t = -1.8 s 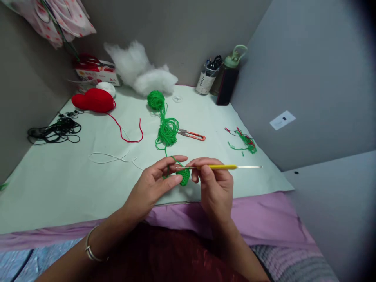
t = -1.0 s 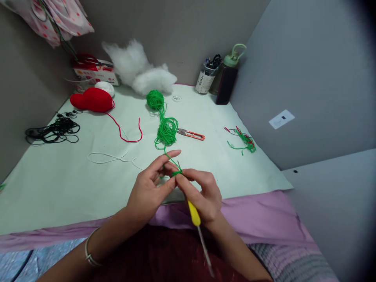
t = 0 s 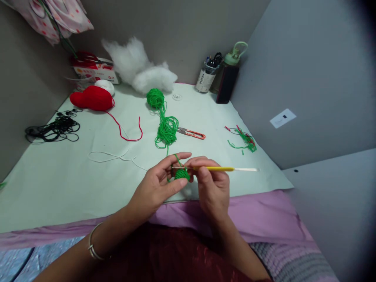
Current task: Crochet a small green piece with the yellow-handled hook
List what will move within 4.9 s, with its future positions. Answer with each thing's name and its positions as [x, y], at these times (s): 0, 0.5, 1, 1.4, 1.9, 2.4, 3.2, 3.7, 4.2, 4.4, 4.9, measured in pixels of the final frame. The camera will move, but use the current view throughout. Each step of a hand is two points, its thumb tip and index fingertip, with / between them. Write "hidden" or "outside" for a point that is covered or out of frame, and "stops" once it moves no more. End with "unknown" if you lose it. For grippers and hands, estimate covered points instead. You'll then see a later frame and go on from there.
yellow-handled crochet hook: [217, 168] [223, 162] [202, 204] [216, 177] [216, 172] [221, 163] [228, 175] [222, 164] [219, 165] [219, 162] [211, 197]
small green crochet piece: [183, 175] [180, 174] [179, 178] [181, 173] [184, 176] [180, 175] [177, 176] [174, 180] [184, 177] [180, 175] [176, 172]
left hand: [189, 178]/[190, 154] [185, 175]/[186, 154] [185, 170]/[184, 151] [186, 170]/[183, 150] [187, 172]/[188, 156] [182, 177]/[185, 160] [179, 166]/[183, 152] [180, 177]/[193, 158] [186, 175]/[189, 158] [185, 177]/[187, 157] [181, 171]/[184, 155]
right hand: [200, 166]/[192, 167] [210, 161]/[199, 165] [186, 181]/[178, 175] [191, 172]/[183, 169] [198, 167]/[191, 166] [207, 162]/[197, 166] [207, 171]/[198, 170] [209, 162]/[201, 166] [205, 164]/[195, 166] [208, 160]/[198, 165] [189, 182]/[180, 177]

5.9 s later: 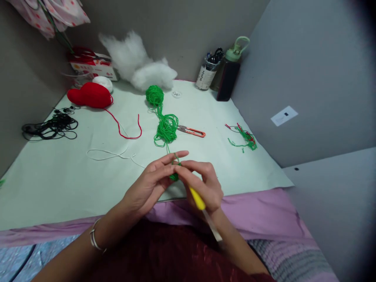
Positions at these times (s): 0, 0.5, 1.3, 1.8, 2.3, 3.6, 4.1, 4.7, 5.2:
yellow-handled crochet hook: [197, 198] [218, 162] [223, 174] [227, 176] [220, 161] [224, 165] [221, 160] [198, 207] [218, 173]
small green crochet piece: [175, 174] [183, 175] [175, 171] [174, 171] [173, 179] [177, 174] [178, 175] [176, 172] [177, 171]
left hand: [181, 164]/[187, 153] [185, 175]/[187, 152] [178, 173]/[185, 154] [177, 164]/[183, 151] [177, 174]/[191, 158] [180, 176]/[186, 160] [181, 174]/[184, 158] [183, 173]/[182, 149] [185, 170]/[184, 153]
right hand: [184, 175]/[176, 169] [203, 160]/[195, 162] [198, 174]/[187, 172] [204, 170]/[194, 168] [210, 158]/[200, 163] [207, 164]/[196, 167] [209, 159]/[200, 164] [182, 182]/[175, 176] [193, 169]/[184, 165]

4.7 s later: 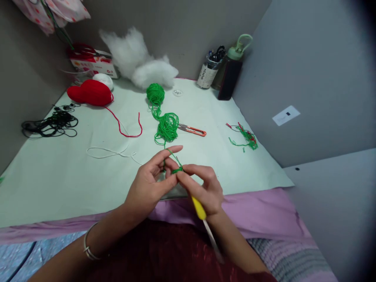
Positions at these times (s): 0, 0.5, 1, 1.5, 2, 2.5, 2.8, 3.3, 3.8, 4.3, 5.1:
yellow-handled crochet hook: [198, 206] [219, 172] [217, 168] [219, 161] [216, 160] [219, 158] [222, 159] [220, 159] [220, 158] [223, 175] [221, 168]
small green crochet piece: [177, 171] [177, 170] [184, 176] [181, 171] [180, 175] [184, 174] [182, 174] [183, 174] [182, 174] [177, 173] [181, 175]
left hand: [184, 172]/[182, 148] [185, 169]/[185, 152] [185, 170]/[186, 152] [187, 171]/[186, 149] [184, 171]/[187, 151] [187, 173]/[185, 155] [183, 174]/[185, 157] [183, 173]/[185, 156] [182, 173]/[185, 156] [178, 172]/[184, 156] [186, 173]/[188, 149]
right hand: [182, 181]/[176, 175] [194, 168]/[185, 164] [198, 165]/[190, 165] [204, 159]/[194, 161] [205, 159]/[195, 164] [210, 155]/[200, 161] [210, 157]/[199, 163] [210, 155]/[201, 161] [210, 154]/[200, 161] [199, 173]/[189, 170] [203, 165]/[195, 166]

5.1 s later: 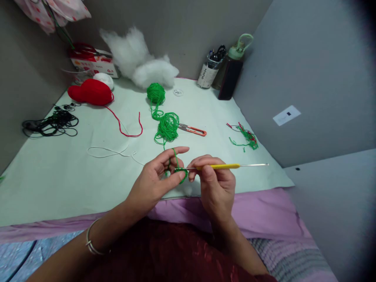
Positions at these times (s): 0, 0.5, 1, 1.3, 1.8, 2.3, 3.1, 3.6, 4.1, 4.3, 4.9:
yellow-handled crochet hook: [222, 167] [222, 173] [223, 161] [226, 178] [226, 185] [199, 198] [219, 159] [221, 179] [231, 172] [221, 167] [224, 173]
left hand: [187, 172]/[188, 149] [191, 176]/[193, 154] [184, 175]/[187, 156] [181, 173]/[184, 155] [184, 167]/[187, 152] [184, 165]/[184, 149] [186, 177]/[186, 156] [179, 172]/[185, 154] [181, 165]/[186, 151] [190, 175]/[189, 152] [191, 180]/[191, 156]
right hand: [204, 164]/[196, 165] [199, 167]/[190, 165] [210, 159]/[200, 166] [203, 173]/[191, 174] [199, 175]/[189, 169] [183, 176]/[175, 169] [207, 156]/[197, 163] [195, 174]/[184, 173] [211, 167]/[200, 167] [203, 166]/[194, 168] [202, 168]/[194, 168]

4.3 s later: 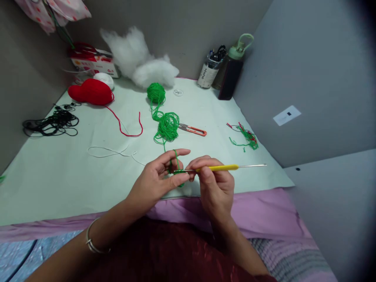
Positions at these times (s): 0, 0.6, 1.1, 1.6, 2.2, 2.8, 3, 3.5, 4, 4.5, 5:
yellow-handled crochet hook: [221, 168] [224, 173] [221, 160] [225, 180] [230, 173] [231, 173] [218, 168] [221, 160] [226, 171] [213, 193] [220, 194]
small green crochet piece: [180, 175] [186, 176] [179, 175] [177, 174] [180, 176] [172, 169] [185, 177] [180, 174] [177, 173] [175, 172] [175, 166]
left hand: [190, 175]/[189, 152] [191, 180]/[191, 156] [187, 179]/[187, 159] [182, 177]/[186, 159] [181, 167]/[185, 153] [178, 162]/[189, 154] [188, 175]/[193, 154] [184, 178]/[188, 156] [180, 174]/[190, 155] [177, 172]/[191, 160] [178, 167]/[182, 148]
right hand: [203, 166]/[194, 168] [201, 168]/[193, 168] [209, 159]/[200, 166] [201, 176]/[187, 179] [210, 168]/[198, 168] [209, 167]/[199, 165] [199, 164]/[192, 164] [209, 158]/[199, 166] [205, 170]/[194, 173] [189, 181]/[179, 179] [193, 180]/[181, 177]

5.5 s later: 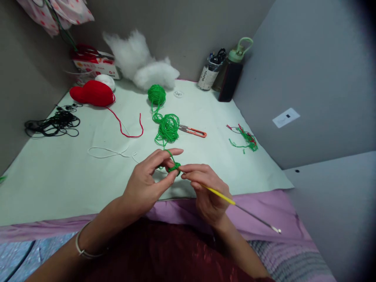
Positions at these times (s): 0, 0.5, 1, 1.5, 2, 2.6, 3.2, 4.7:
yellow-handled crochet hook: [218, 194] [226, 179] [217, 191] [210, 208] [225, 185] [197, 214] [197, 212] [222, 178]
small green crochet piece: [175, 168] [179, 175] [173, 171] [177, 173] [176, 180] [183, 173] [183, 173] [170, 179]
left hand: [176, 169]/[182, 153] [182, 174]/[186, 157] [174, 172]/[187, 163] [181, 172]/[181, 151] [182, 174]/[186, 156] [188, 173]/[186, 154] [186, 169]/[187, 153] [171, 182]/[187, 169]
right hand: [192, 181]/[180, 180] [202, 174]/[193, 175] [190, 182]/[179, 183] [185, 184]/[177, 177] [201, 178]/[193, 175] [186, 184]/[177, 179] [185, 184]/[178, 179] [206, 174]/[200, 175]

